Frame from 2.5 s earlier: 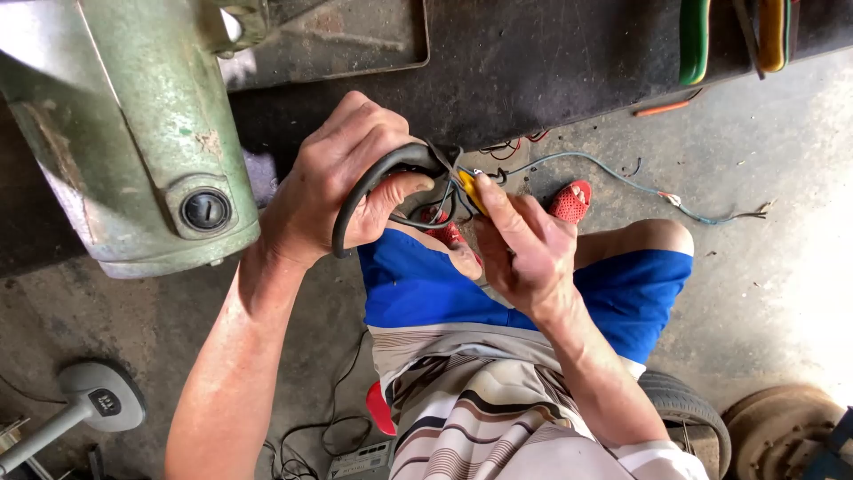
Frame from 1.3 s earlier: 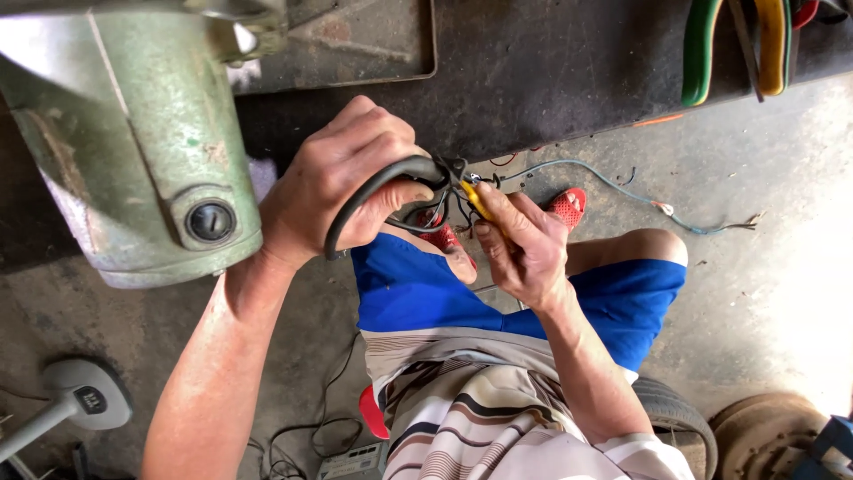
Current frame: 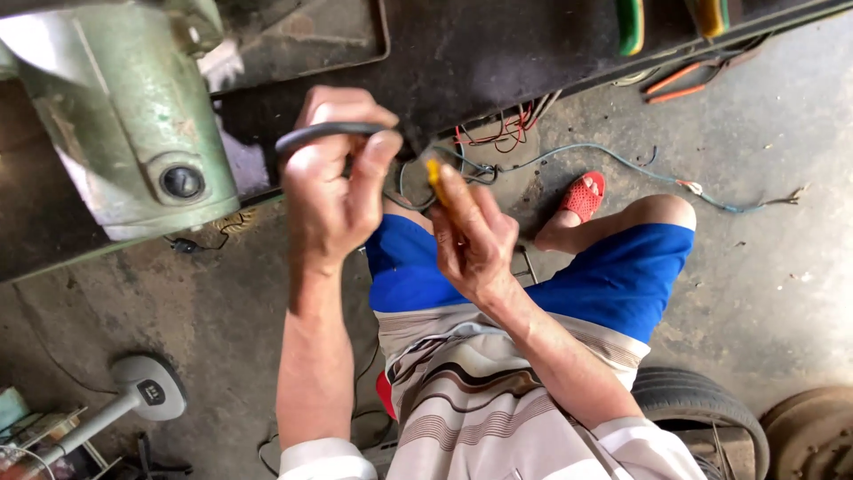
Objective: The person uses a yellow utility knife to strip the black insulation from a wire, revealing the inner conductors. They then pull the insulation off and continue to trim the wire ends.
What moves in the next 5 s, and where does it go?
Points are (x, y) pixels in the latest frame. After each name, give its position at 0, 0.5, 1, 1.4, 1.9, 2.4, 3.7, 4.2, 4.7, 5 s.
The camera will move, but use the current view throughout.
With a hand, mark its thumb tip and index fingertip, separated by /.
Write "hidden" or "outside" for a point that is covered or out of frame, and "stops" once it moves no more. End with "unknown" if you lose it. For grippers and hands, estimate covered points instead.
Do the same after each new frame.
yellow utility knife: (436, 180) (438, 183) (451, 182) (453, 179) (455, 171) (454, 182) (458, 181) (457, 166) stops
black power cable: (349, 128) (396, 144) (294, 133) (290, 106) (285, 102) (292, 94) (293, 106) (292, 105) (291, 99) (292, 108)
left hand: (384, 133)/(390, 129) (279, 93)/(351, 158) (284, 72)/(350, 124) (287, 34)/(364, 107) (287, 36)/(368, 92) (289, 25)/(363, 100) (275, 47)/(363, 109) (290, 33)/(366, 107) (288, 23)/(366, 106) (285, 39)/(366, 103)
right hand: (441, 205)/(449, 172) (450, 209)/(449, 177) (459, 208)/(461, 174) (460, 203)/(461, 170) (461, 193)/(465, 156) (455, 207)/(461, 165) (466, 201)/(466, 163) (465, 181)/(460, 148) (471, 188)/(465, 155) (472, 181)/(466, 146)

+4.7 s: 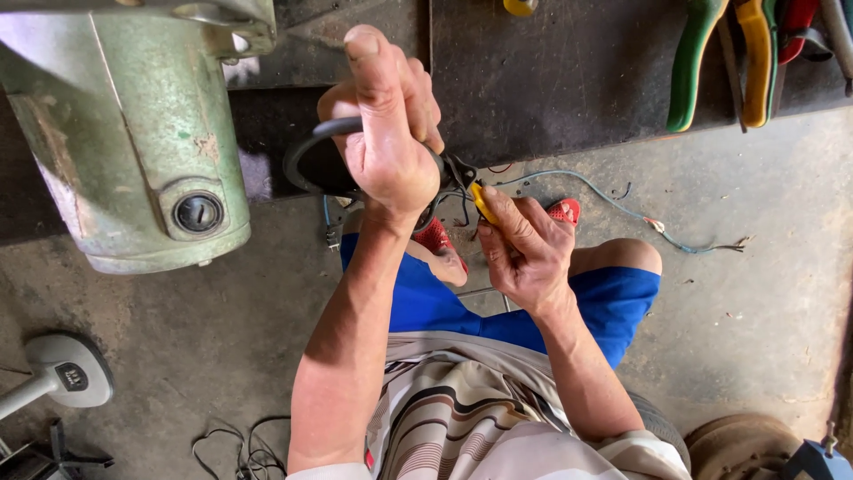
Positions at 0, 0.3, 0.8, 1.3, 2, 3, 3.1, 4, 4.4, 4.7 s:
yellow utility knife: (481, 203) (485, 198) (484, 198) (484, 198) (590, 229) (707, 106) (646, 163) (619, 234) (619, 217) (595, 220)
black power cable: (339, 127) (338, 136) (345, 148) (348, 153) (416, 210) (589, 171) (589, 170) (595, 145) (597, 141) (545, 124)
left hand: (362, 48)/(415, 139) (355, 66)/(414, 135) (383, 80)/(416, 155) (398, 85)/(409, 161) (259, 187)/(396, 173) (574, 173)/(550, 163) (581, 164)/(564, 157) (611, 127)/(567, 157) (618, 125)/(585, 134) (558, 110)/(543, 90)
right hand: (488, 222)/(490, 190) (491, 216)/(493, 181) (497, 217)/(487, 182) (497, 221)/(488, 180) (531, 286)/(559, 222) (690, 129)/(715, 69) (636, 200)/(665, 161) (598, 268)/(627, 229) (613, 248)/(619, 208) (573, 264)/(601, 216)

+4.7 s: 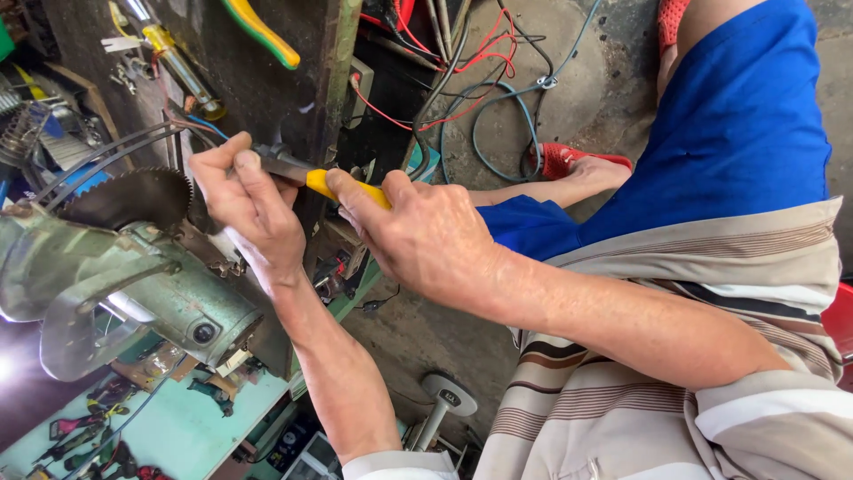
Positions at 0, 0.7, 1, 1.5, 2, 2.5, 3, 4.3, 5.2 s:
yellow utility knife: (324, 183) (330, 169) (328, 165) (326, 165) (321, 167) (315, 159) (316, 155) (328, 160) (316, 167)
black power cable: (271, 155) (266, 139) (268, 137) (270, 137) (262, 138) (259, 136) (263, 135) (277, 144) (275, 148)
right hand: (357, 215)/(330, 173) (359, 207)/(343, 162) (357, 201)/(339, 155) (364, 202)/(338, 155) (365, 202)/(335, 160) (338, 198)/(331, 147) (354, 196)/(333, 146) (351, 192)/(338, 150) (335, 198)/(327, 155)

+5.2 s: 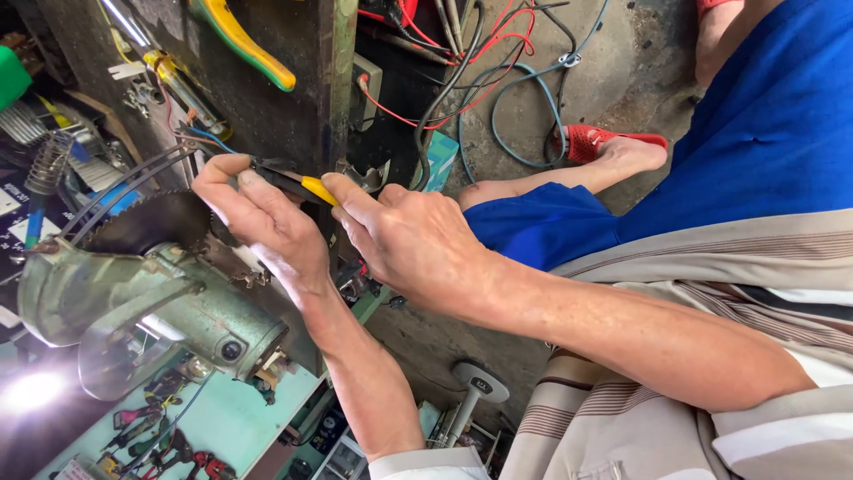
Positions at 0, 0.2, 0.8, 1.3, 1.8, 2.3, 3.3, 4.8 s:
yellow utility knife: (320, 191) (315, 205) (320, 212) (329, 216) (319, 209) (321, 199) (314, 202) (324, 207)
left hand: (238, 179)/(246, 168) (252, 199)/(251, 182) (282, 209)/(280, 223) (286, 208)/(281, 219) (284, 208)/(279, 229) (280, 202)/(275, 223) (284, 203)/(276, 226) (275, 207)/(264, 190)
right hand: (341, 221)/(330, 177) (341, 237)/(323, 192) (369, 233)/(329, 205) (380, 238)/(340, 212) (362, 229)/(330, 203) (343, 228)/(334, 187) (354, 238)/(326, 190) (350, 238)/(339, 192)

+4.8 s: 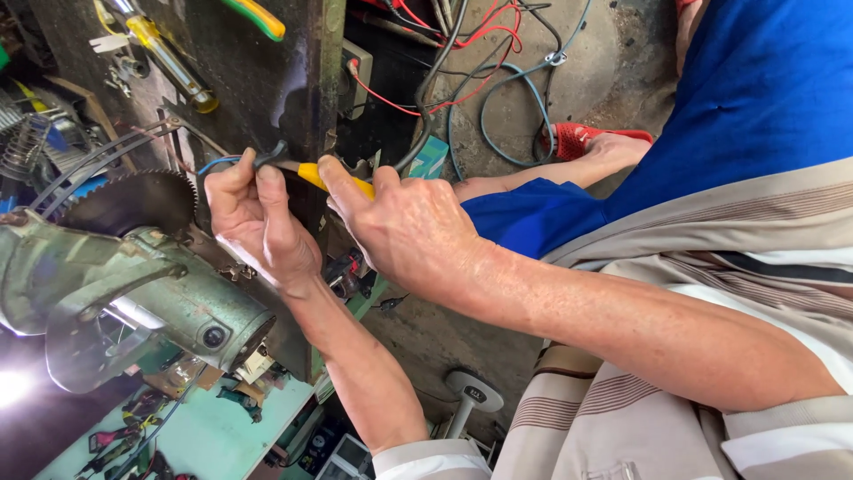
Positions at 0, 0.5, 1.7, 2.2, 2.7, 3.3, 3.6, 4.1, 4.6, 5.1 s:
yellow utility knife: (315, 175) (315, 183) (314, 178) (300, 171) (312, 176) (311, 164) (323, 181) (320, 192) stops
black power cable: (271, 157) (268, 169) (268, 160) (261, 156) (266, 157) (286, 169) (282, 169) (270, 175) stops
left hand: (264, 174)/(252, 158) (271, 185)/(263, 175) (265, 173)/(250, 164) (260, 171)/(263, 192) (262, 172)/(264, 192) (266, 177)/(258, 167) (275, 176)/(265, 177) (269, 183)/(267, 189) (278, 191)/(261, 200) (276, 187)/(259, 200)
right hand: (342, 208)/(331, 159) (359, 204)/(328, 168) (340, 209)/(329, 162) (336, 201)/(318, 154) (354, 207)/(332, 156) (337, 165)/(319, 163) (347, 194)/(326, 165) (363, 226)/(316, 179) (347, 234)/(320, 184) (357, 235)/(323, 183)

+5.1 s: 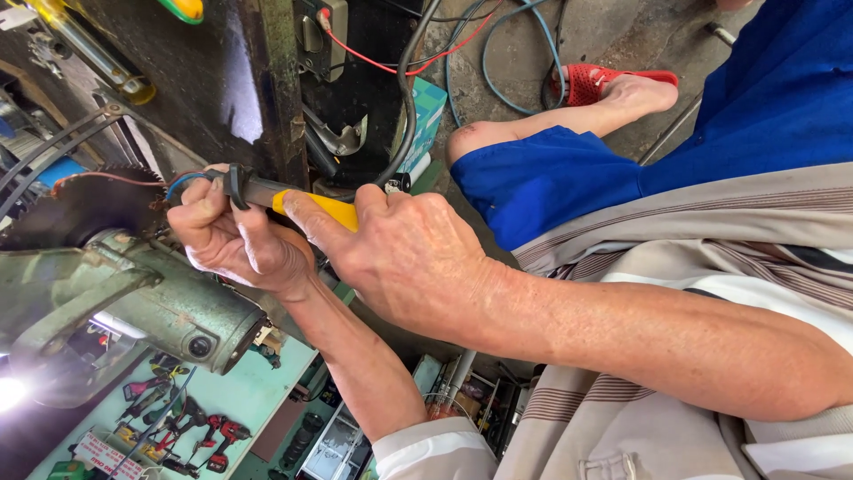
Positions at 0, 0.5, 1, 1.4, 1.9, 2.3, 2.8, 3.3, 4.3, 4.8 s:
yellow utility knife: (288, 203) (284, 198) (287, 197) (278, 191) (271, 189) (264, 183) (290, 191) (269, 186) (292, 229) (418, 212)
black power cable: (237, 185) (238, 185) (234, 183) (235, 180) (240, 180) (241, 180) (261, 192) (223, 187) (257, 246) (336, 250)
left hand: (242, 201)/(225, 215) (246, 204)/(227, 223) (244, 201)/(226, 213) (242, 199)/(223, 217) (246, 196)/(227, 222) (250, 193)/(232, 217) (239, 199)/(227, 225) (236, 205)/(225, 203) (191, 256)/(225, 238) (303, 252)/(312, 217)
right hand: (341, 249)/(294, 195) (332, 235)/(291, 190) (345, 242)/(296, 187) (325, 231)/(288, 176) (321, 234)/(290, 175) (310, 218)/(287, 174) (315, 200)/(294, 197) (301, 216)/(273, 163) (329, 229)/(298, 233) (405, 237)/(426, 231)

